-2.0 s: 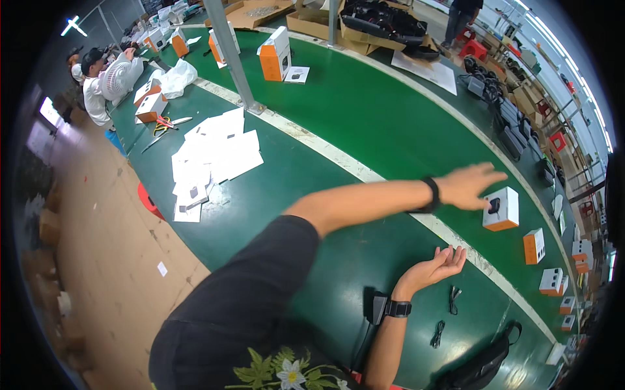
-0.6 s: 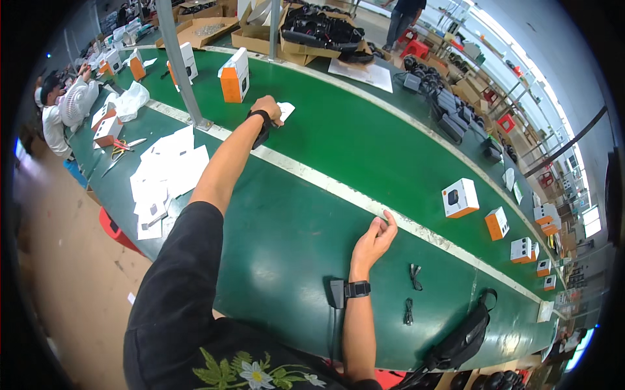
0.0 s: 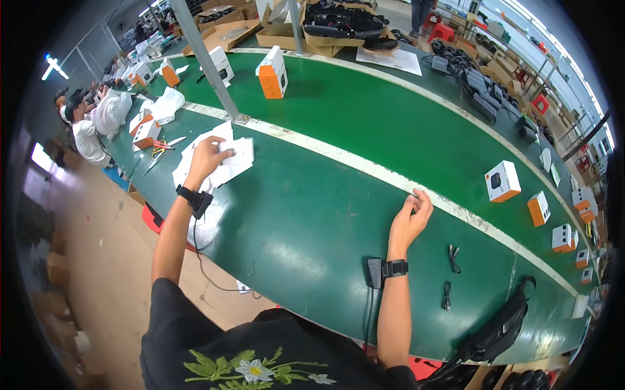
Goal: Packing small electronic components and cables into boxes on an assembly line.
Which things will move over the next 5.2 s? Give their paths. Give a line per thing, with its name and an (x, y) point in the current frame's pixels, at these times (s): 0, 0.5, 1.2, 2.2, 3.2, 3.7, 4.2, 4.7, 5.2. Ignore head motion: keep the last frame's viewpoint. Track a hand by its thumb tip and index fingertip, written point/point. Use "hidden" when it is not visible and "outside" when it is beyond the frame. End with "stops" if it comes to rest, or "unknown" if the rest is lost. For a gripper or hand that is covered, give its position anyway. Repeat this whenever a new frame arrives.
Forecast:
white and orange product box: (272, 73) (279, 68) (380, 185) (375, 182) (362, 202) (365, 200) (371, 212) (374, 206) (367, 199)
coiled black cable: (200, 78) (200, 78) (200, 78) (303, 146) (363, 186) hidden hidden hidden hidden
left hand: (233, 152)/(223, 142) (298, 82)/(264, 75) (353, 163)/(350, 167) (317, 148)/(315, 138) (347, 195)/(356, 184) (332, 195)/(360, 178) (334, 212)/(358, 194) (344, 200)/(361, 190) (332, 206)/(356, 194)
right hand: (413, 197)/(418, 190) (399, 202)/(411, 191) (356, 213)/(384, 192) (358, 208)/(384, 186) (352, 218)/(373, 189) (357, 210)/(361, 199) (364, 211)/(382, 194) (354, 209)/(366, 189) (350, 209)/(373, 185)

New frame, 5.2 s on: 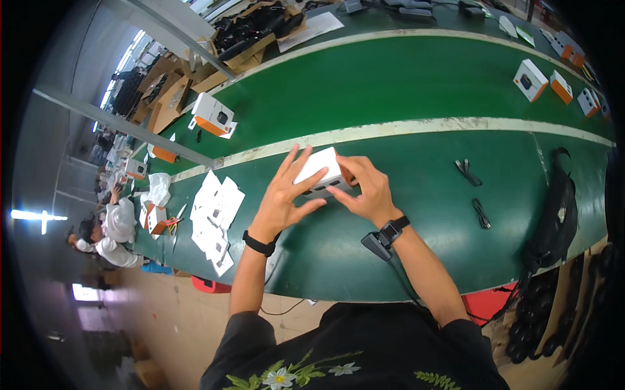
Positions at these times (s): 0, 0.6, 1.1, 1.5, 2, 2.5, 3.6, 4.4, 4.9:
white and orange product box: (322, 174) (352, 57) (347, 66) stops
white and orange product box: (212, 115) (212, 115) (206, 113) (347, 150) (357, 149) (358, 152) (345, 158) (348, 160) (330, 161)
white instruction leaflet: (228, 130) (228, 130) (228, 130) (228, 130) (263, 117) (227, 173) (238, 174) stops
coiled black cable: (198, 136) (198, 136) (198, 136) (198, 136) (198, 136) (198, 136) (242, 153) (314, 175) hidden
left hand: (318, 194)/(329, 171) (396, 76)/(386, 56) (218, 115)/(193, 111) (362, 172)/(345, 126) (274, 121)/(251, 113) (242, 175)/(227, 166) (255, 147)/(255, 144) (336, 164)/(342, 151) (320, 151)/(299, 119)
right hand: (334, 187)/(338, 155) (379, 159)/(402, 133) (359, 168)/(373, 135) (351, 174)/(403, 129) (365, 190)/(387, 150) (368, 187)/(381, 160) (361, 188)/(368, 155) (361, 193)/(360, 155) (359, 175)/(349, 161)

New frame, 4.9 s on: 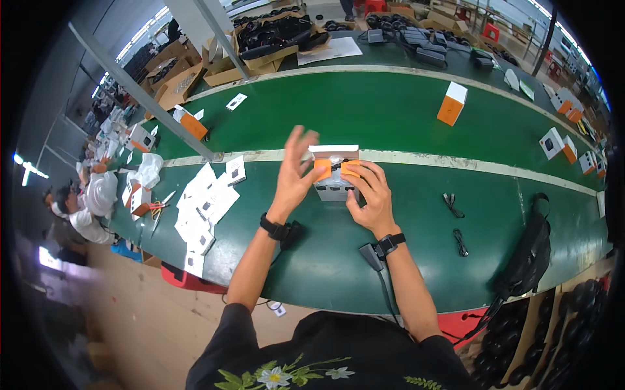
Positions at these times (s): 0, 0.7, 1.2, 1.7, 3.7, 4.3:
white and orange product box: (335, 173) (337, 187) (337, 186) (339, 184) (440, 100) (440, 100)
white and orange product box: (191, 123) (191, 123) (191, 123) (191, 123) (315, 173) (329, 173)
coiled black cable: hidden (221, 131) (221, 131) (221, 131) (229, 134) (332, 170)
left hand: (322, 163)/(308, 130) (330, 190)/(338, 171) (334, 190)/(345, 177) (334, 207)/(343, 180) (241, 137)/(236, 131) (316, 173)/(331, 164)
right hand: (354, 191)/(348, 177) (352, 185)/(355, 166) (352, 183)/(355, 170) (341, 202)/(343, 176) (339, 204)/(349, 172) (344, 201)/(352, 170)

